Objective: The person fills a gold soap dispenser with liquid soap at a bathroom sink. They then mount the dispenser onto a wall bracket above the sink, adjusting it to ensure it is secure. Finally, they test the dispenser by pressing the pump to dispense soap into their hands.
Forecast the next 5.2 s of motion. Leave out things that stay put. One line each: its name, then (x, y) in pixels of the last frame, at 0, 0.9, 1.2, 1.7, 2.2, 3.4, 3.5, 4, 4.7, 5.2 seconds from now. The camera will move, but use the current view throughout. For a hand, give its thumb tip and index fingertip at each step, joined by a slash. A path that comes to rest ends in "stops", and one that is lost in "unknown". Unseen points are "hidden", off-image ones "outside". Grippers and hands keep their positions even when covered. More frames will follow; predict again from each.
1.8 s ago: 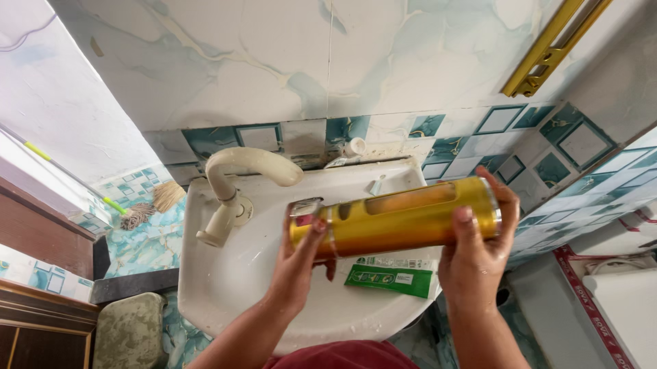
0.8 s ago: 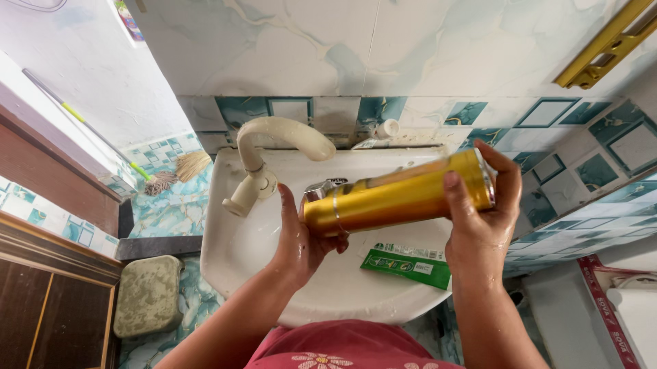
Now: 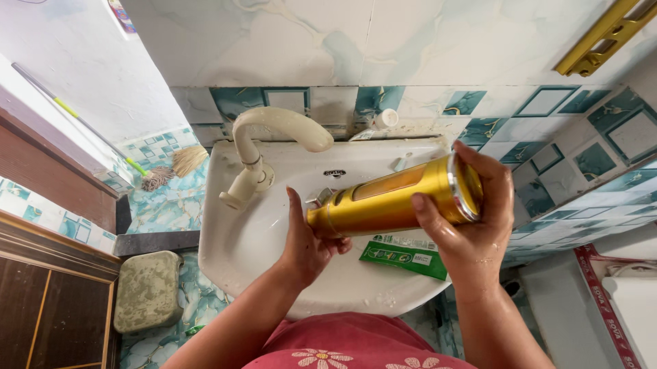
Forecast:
gold soap dispenser: (395, 202) (439, 209) (444, 207) (421, 203) (458, 174) (429, 201) (413, 193) (424, 198) (432, 199) (416, 214)
left hand: (286, 185)/(342, 200) (390, 266)/(332, 195) (397, 261)/(338, 200) (388, 255)/(354, 206) (334, 209)/(364, 204) (310, 193)/(364, 224) (305, 194)/(361, 206) (314, 193)/(365, 211) (318, 193)/(368, 214) (320, 194)/(367, 214)
right hand: (419, 200)/(463, 159) (552, 231)/(521, 160) (571, 227)/(527, 155) (471, 176)/(460, 162) (438, 169)/(555, 136) (399, 188)/(486, 177) (394, 191)/(476, 172) (455, 169)/(486, 154) (416, 188)/(493, 146) (448, 168)/(448, 159)

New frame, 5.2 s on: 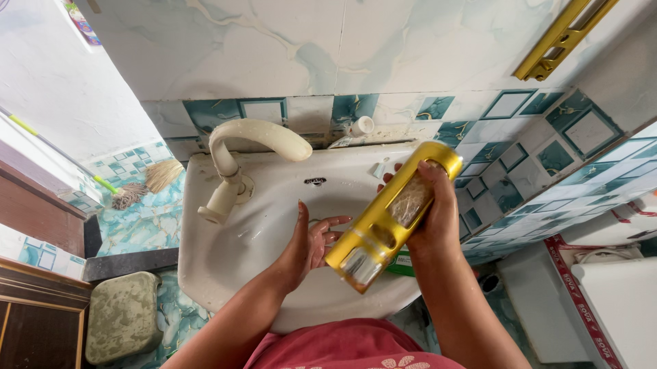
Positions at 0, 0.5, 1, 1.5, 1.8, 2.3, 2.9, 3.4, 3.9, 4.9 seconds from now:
gold soap dispenser: (395, 215) (399, 204) (396, 208) (400, 205) (399, 208) (411, 187) (415, 190) (413, 197) (421, 183) (399, 195)
right hand: (422, 169)/(421, 161) (425, 165)/(429, 150) (425, 165)/(423, 159) (429, 161)/(427, 152) (434, 160)/(416, 160) (400, 171)/(465, 143) (454, 148)/(445, 143) (451, 155)/(433, 153) (405, 173)/(473, 141) (376, 193)/(426, 152)

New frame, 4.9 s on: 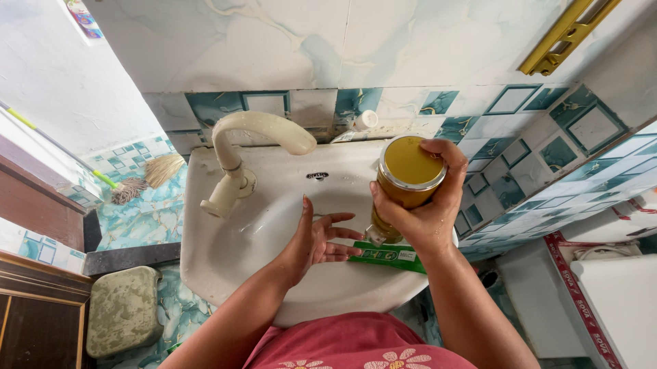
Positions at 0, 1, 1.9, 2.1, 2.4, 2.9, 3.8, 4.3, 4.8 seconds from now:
gold soap dispenser: (402, 189) (424, 185) (389, 180) (367, 180) (354, 195) (356, 219) (343, 236) (338, 236) (360, 212)
left hand: (302, 197)/(351, 216) (306, 197)/(351, 216) (388, 239)/(367, 181) (382, 218)/(370, 172) (359, 237)/(372, 205) (344, 256)/(385, 228) (306, 243)/(376, 257) (289, 242)/(361, 261) (358, 235)/(389, 216)
right hand: (379, 186)/(431, 145) (421, 162)/(475, 124) (367, 173)/(413, 115) (421, 140)/(396, 99) (430, 170)/(424, 164) (422, 194)/(442, 207) (367, 268)/(365, 194) (386, 292)/(370, 211) (437, 234)/(416, 188)

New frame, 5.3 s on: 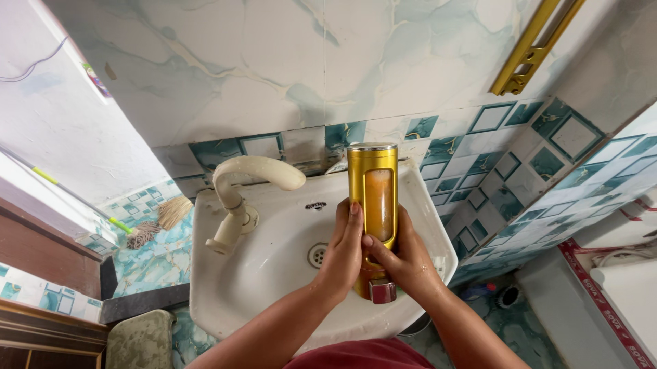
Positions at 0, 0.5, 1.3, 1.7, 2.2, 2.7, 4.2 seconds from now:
gold soap dispenser: (374, 220) (378, 215) (363, 208) (361, 202) (361, 195) (377, 229) (324, 241)
left hand: (352, 205)/(367, 199) (403, 263)/(360, 196) (372, 198)/(357, 174) (368, 190)/(357, 163) (360, 194)/(354, 172) (339, 204)/(365, 184) (253, 234)/(239, 226)
right hand: (365, 237)/(382, 207) (384, 205)/(385, 188) (406, 223)/(401, 192) (393, 267)/(402, 198) (355, 249)/(403, 195) (367, 220)/(404, 193) (322, 211)/(336, 200)

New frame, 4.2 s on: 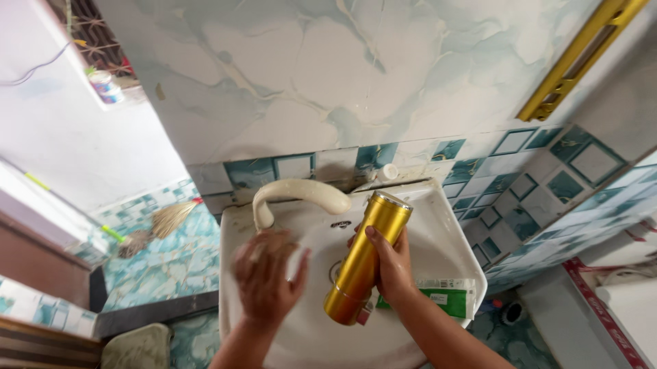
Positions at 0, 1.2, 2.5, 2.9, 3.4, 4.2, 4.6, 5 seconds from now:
gold soap dispenser: (366, 258) (361, 242) (346, 259) (354, 264) (357, 250) (381, 227) (397, 222) (414, 220)
left hand: (306, 250)/(294, 242) (352, 234)/(342, 225) (329, 228)/(328, 218) (338, 232)/(340, 220) (333, 224)/(332, 213) (374, 268)/(355, 247) (368, 268)/(362, 264) (324, 260)/(322, 256)
right hand: (367, 229)/(377, 217) (360, 211)/(361, 201) (360, 203)/(339, 194) (373, 200)/(354, 189) (349, 240)/(361, 218) (383, 213)/(382, 196) (401, 219)/(401, 193) (420, 209)/(428, 191)

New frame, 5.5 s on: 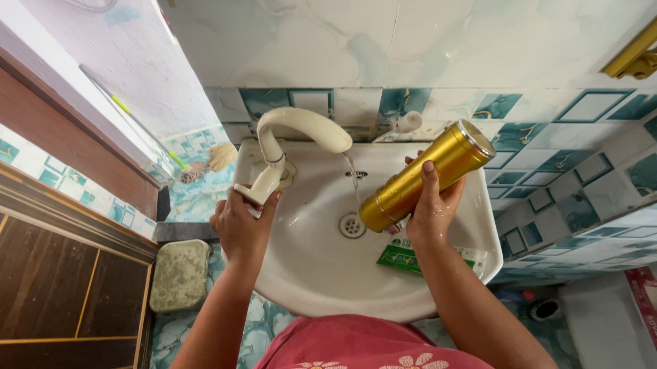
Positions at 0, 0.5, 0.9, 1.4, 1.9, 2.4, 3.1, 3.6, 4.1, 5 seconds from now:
gold soap dispenser: (425, 177) (420, 179) (399, 187) (365, 203) (358, 201) (352, 201) (347, 202) (349, 201) (349, 202) (354, 205)
left hand: (280, 196)/(251, 196) (280, 196)/(255, 191) (304, 199)/(268, 183) (368, 207)/(351, 172) (371, 211)/(350, 173) (364, 215)/(346, 171) (364, 225)/(349, 172) (364, 220)/(346, 174) (366, 216)/(347, 171) (366, 224)/(349, 171)
right hand: (428, 163)/(453, 153) (421, 163)/(446, 151) (391, 173)/(416, 157) (352, 204)/(371, 179) (343, 209)/(363, 180) (381, 196)/(372, 176) (338, 222)/(338, 171) (333, 204)/(338, 176) (330, 208)/(344, 164) (341, 212)/(344, 175)

